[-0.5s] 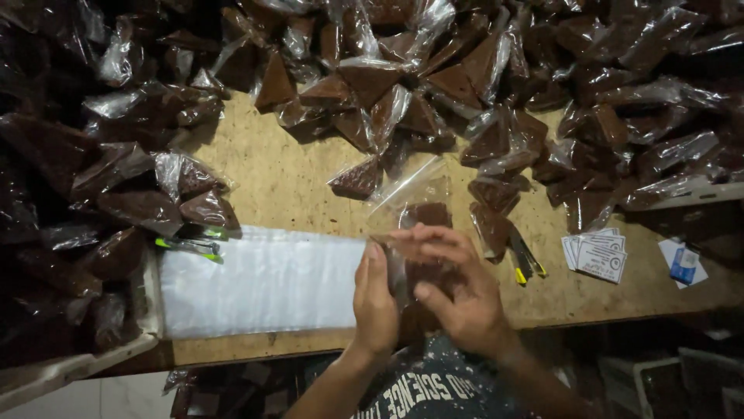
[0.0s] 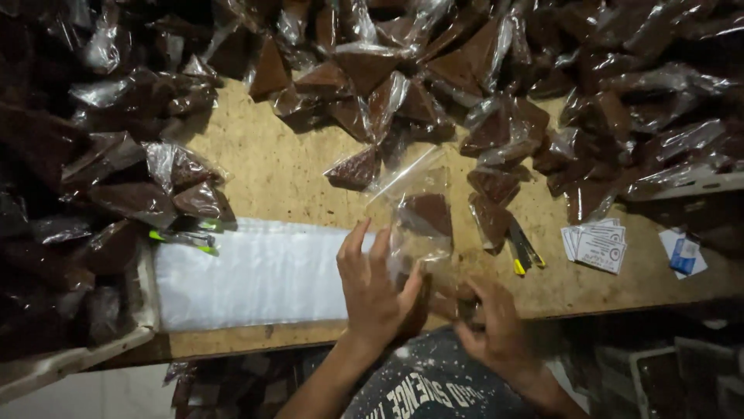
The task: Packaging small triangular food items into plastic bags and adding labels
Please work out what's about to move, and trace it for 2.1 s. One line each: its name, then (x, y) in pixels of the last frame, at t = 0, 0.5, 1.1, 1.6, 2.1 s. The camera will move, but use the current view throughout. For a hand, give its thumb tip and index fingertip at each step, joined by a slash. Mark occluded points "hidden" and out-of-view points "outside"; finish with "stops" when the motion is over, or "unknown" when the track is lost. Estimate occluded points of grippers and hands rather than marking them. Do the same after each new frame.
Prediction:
clear plastic bag with brown triangular food: (418, 221) (418, 218) (403, 211) (406, 198) (412, 204)
wrapped brown triangular food piece: (451, 299) (449, 288) (425, 253) (432, 235) hidden
left hand: (420, 260)/(389, 227) (421, 251)/(389, 216) (414, 273)/(404, 218) (436, 252)/(434, 210) (431, 227)/(426, 205)
right hand: (461, 319)/(472, 278) (458, 306)/(461, 273) (436, 265)/(432, 253) (432, 247)/(429, 235) (429, 242)/(435, 197)

